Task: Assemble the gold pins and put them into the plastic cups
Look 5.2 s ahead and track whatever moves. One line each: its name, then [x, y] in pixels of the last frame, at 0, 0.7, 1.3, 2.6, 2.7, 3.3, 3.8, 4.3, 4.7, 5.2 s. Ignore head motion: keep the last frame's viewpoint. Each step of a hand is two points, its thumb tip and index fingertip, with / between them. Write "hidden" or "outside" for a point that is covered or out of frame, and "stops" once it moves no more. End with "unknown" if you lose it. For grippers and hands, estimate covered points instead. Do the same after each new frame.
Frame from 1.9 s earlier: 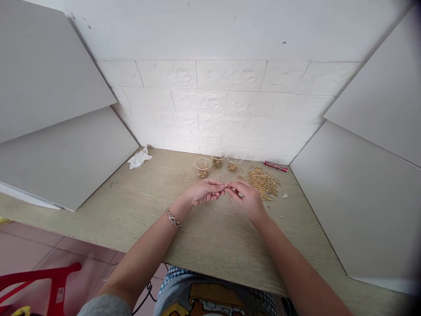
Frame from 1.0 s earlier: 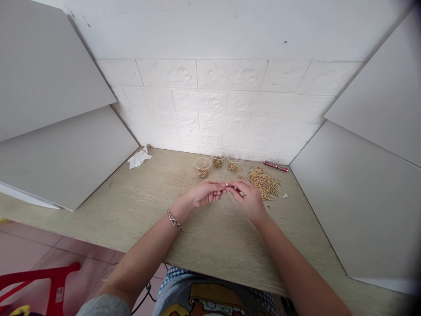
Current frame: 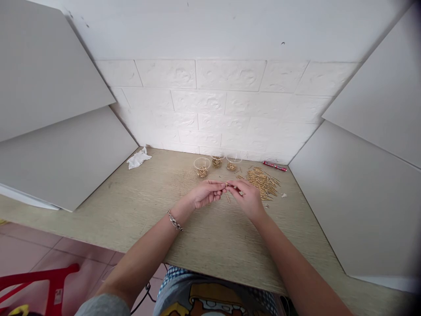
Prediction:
gold pin: [226, 184] [227, 184] [227, 184] [211, 171] [203, 165] [190, 161] [192, 162] [231, 186] stops
left hand: [227, 186]/[228, 188] [227, 186]/[228, 189] [227, 186]/[228, 188] [214, 170]/[214, 174] [204, 163]/[205, 168] [190, 160]/[191, 163] [194, 162]/[195, 164] [231, 184]/[233, 188] stops
right hand: [229, 187]/[226, 185] [230, 187]/[225, 184] [229, 187]/[225, 184] [239, 169]/[235, 165] [228, 164]/[223, 162] [201, 173]/[200, 169] [201, 164]/[203, 165] [234, 182]/[232, 187] [229, 190]/[227, 190] [230, 191]/[224, 186]

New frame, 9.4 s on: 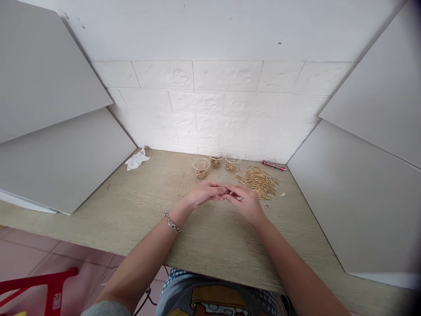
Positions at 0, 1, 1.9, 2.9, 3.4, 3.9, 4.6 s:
right hand: [226, 195]/[222, 188] [232, 189]/[228, 188] [233, 189]/[229, 189] [233, 188]/[229, 192] [236, 186]/[233, 187] [234, 188]/[230, 188] [234, 189]/[230, 190]

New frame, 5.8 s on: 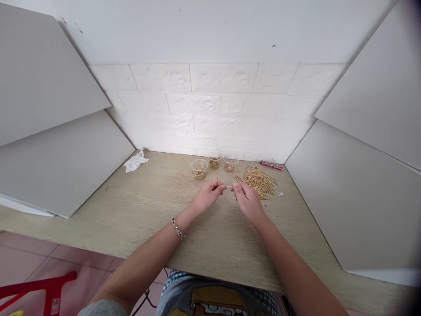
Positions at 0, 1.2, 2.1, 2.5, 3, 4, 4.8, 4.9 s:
right hand: [234, 185]/[232, 193] [234, 185]/[234, 192] [234, 185]/[234, 194] [230, 188]/[225, 187] [225, 194]/[224, 185] [224, 197]/[224, 186] [229, 191]/[227, 194] [229, 190]/[227, 193]

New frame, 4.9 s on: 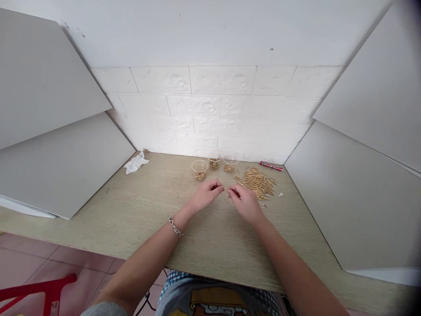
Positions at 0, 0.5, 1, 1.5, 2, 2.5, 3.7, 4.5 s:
right hand: [229, 191]/[227, 193] [230, 191]/[227, 194] [230, 189]/[229, 193] [230, 188]/[229, 191] [230, 188]/[228, 191] [230, 189]/[229, 189] [233, 187]/[232, 191] [239, 185]/[237, 196]

